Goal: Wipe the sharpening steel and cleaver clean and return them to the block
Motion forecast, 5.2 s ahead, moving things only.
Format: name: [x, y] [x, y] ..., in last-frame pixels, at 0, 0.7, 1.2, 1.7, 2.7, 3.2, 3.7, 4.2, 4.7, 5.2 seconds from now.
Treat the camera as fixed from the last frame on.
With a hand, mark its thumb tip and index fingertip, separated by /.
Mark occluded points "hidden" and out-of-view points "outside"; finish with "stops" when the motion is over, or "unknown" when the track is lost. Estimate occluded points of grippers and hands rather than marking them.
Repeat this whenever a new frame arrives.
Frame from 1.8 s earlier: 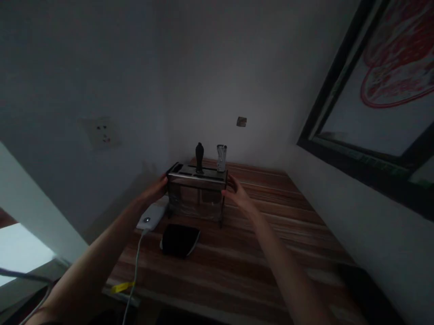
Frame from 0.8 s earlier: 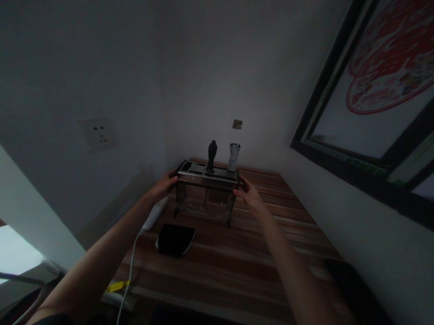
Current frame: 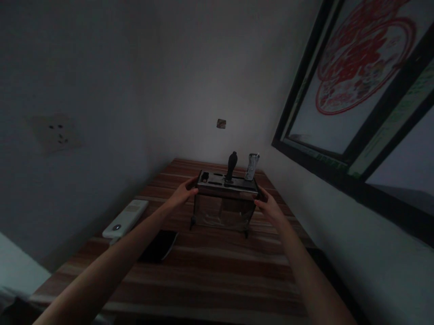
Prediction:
folded black cloth with white edge: [161, 246] [161, 246] [161, 246] [161, 246] [156, 249] [188, 266] [217, 276] [218, 274] [218, 275] [215, 271]
left hand: [199, 191]/[202, 177] [199, 193]/[201, 179] [198, 193]/[200, 178] [171, 205]/[174, 201] [153, 240]/[153, 235] [182, 253]/[184, 249] [205, 262]/[208, 257] [202, 260]/[208, 252] [202, 263]/[210, 254] [211, 235]/[223, 232]
right hand: [252, 202]/[254, 186] [252, 204]/[254, 188] [252, 203]/[253, 189] [261, 217]/[259, 213] [170, 242]/[169, 236] [202, 254]/[203, 249] [232, 265]/[231, 259] [235, 264]/[231, 257] [227, 268]/[230, 254] [227, 275]/[228, 261]

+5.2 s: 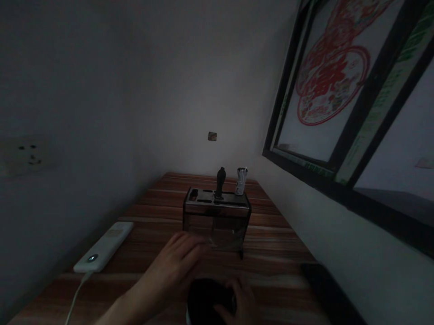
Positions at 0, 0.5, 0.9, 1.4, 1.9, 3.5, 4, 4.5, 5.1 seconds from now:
folded black cloth with white edge: [209, 302] [210, 309] [211, 311] [211, 309] [211, 310] [210, 314] [214, 310] [222, 292] [211, 285]
black-handled sharpening steel: [220, 186] [220, 182] [221, 179] [219, 180] [218, 192] [208, 135] [208, 181] [216, 276] [216, 272]
left hand: [200, 261]/[213, 255] [224, 192]/[234, 193] [223, 191]/[226, 199] [224, 193]/[221, 200] [228, 184]/[222, 189] [196, 115]/[195, 118] [181, 206]/[179, 207] outside [211, 319]/outside
right hand: [223, 306]/[223, 288] [225, 302]/[224, 291] [226, 301]/[224, 292] [225, 301]/[224, 293] [226, 301]/[223, 294] [226, 299]/[224, 294] [227, 294]/[227, 285] [239, 288]/[239, 276] [227, 295]/[227, 282]

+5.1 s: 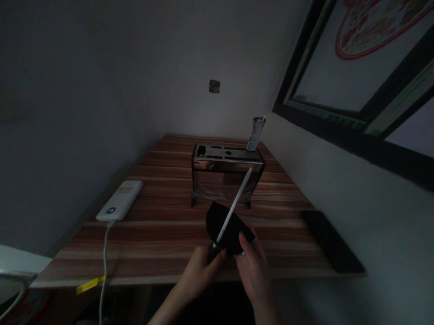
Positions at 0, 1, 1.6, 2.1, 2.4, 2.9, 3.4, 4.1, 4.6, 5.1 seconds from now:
folded black cloth with white edge: [229, 228] [224, 229] [227, 233] [233, 231] [240, 225] [258, 205] [272, 195] [240, 220] [227, 233] [225, 230]
black-handled sharpening steel: [229, 218] [236, 217] [237, 221] [244, 220] [239, 228] [237, 231] [241, 231] [234, 232] [236, 220] [234, 221]
right hand: [242, 234]/[239, 224] [221, 237]/[225, 219] [222, 238]/[225, 224] [230, 234]/[229, 224] [235, 226]/[235, 220] [258, 202]/[257, 200] [277, 186]/[271, 189] [239, 217]/[238, 220] [221, 235]/[222, 227] [231, 233]/[227, 222]

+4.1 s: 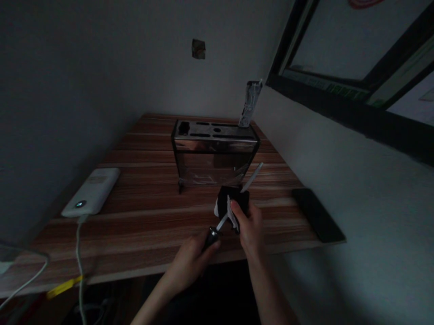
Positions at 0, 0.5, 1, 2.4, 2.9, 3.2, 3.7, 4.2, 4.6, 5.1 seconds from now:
folded black cloth with white edge: [232, 205] [218, 220] [216, 216] [242, 205] [264, 185] [269, 181] [259, 189] [228, 213] [220, 224] [222, 225]
black-handled sharpening steel: [226, 217] [228, 205] [225, 206] [229, 218] [232, 219] [233, 218] [231, 221] [229, 208] stops
left hand: [218, 241]/[216, 248] [217, 239]/[218, 240] [217, 239]/[218, 241] [217, 244]/[218, 245] [217, 245]/[219, 245] [216, 247]/[218, 240] [219, 245]/[217, 249] [218, 242]/[218, 245] [217, 243]/[215, 248] [218, 243]/[218, 245]
right hand: [231, 202]/[230, 204] [212, 223]/[213, 214] [222, 220]/[218, 208] [240, 200]/[240, 198] [266, 176]/[265, 177] [274, 171]/[271, 173] [262, 181]/[258, 182] [225, 209]/[224, 208] [213, 225]/[216, 213] [216, 225]/[219, 215]

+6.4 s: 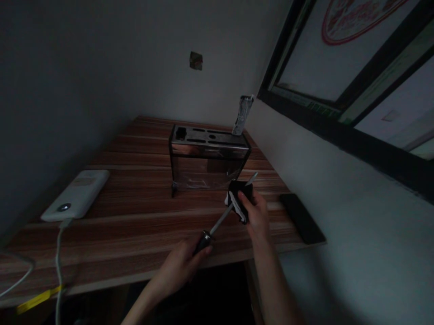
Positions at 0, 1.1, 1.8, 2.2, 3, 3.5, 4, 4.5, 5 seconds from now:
folded black cloth with white edge: [239, 198] [236, 198] [211, 225] [213, 226] [228, 208] [251, 192] [258, 185] [251, 193] [216, 218]
black-handled sharpening steel: [224, 216] [221, 217] [219, 208] [221, 209] [216, 221] [222, 221] [225, 219] [222, 222] [217, 211]
left hand: [210, 246]/[208, 249] [211, 246]/[206, 254] [210, 244]/[207, 249] [210, 245]/[209, 247] [211, 246]/[207, 253] [210, 249]/[208, 253] [210, 249]/[208, 254] [210, 250]/[205, 258] [209, 245]/[205, 254]
right hand: [238, 192]/[237, 192] [236, 193]/[235, 194] [205, 226]/[207, 214] [207, 225]/[209, 215] [225, 205]/[225, 200] [250, 185]/[249, 182] [258, 178]/[258, 177] [251, 186]/[249, 185] [212, 216]/[212, 211]

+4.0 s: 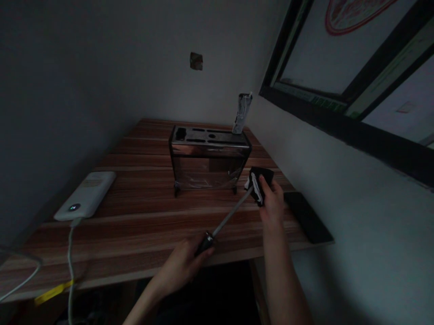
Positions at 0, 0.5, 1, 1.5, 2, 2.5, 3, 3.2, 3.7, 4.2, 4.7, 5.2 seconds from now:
folded black cloth with white edge: [260, 183] [252, 191] [218, 217] [214, 225] [220, 225] [234, 209] [252, 191] [258, 185] [255, 187] [224, 216] [214, 227] [222, 225]
black-handled sharpening steel: [227, 218] [224, 221] [219, 210] [221, 208] [226, 208] [224, 218] [224, 220] [227, 218] [225, 219] [220, 217] [222, 211] [229, 211]
left hand: [212, 248]/[210, 253] [212, 248]/[207, 257] [211, 243]/[208, 252] [211, 244]/[208, 251] [213, 246]/[214, 244] [212, 246]/[208, 254] [212, 248]/[210, 252] [212, 248]/[210, 253] [212, 248]/[208, 256] [213, 245]/[209, 250] [211, 245]/[209, 250] [214, 246]/[214, 248]
right hand: [260, 176]/[259, 175] [252, 185]/[250, 184] [213, 215]/[214, 210] [206, 227]/[210, 214] [214, 222]/[216, 211] [230, 205]/[231, 201] [250, 184]/[251, 182] [257, 178]/[257, 176] [253, 183]/[253, 181] [219, 213]/[220, 208] [207, 226]/[211, 214] [217, 223]/[221, 213]

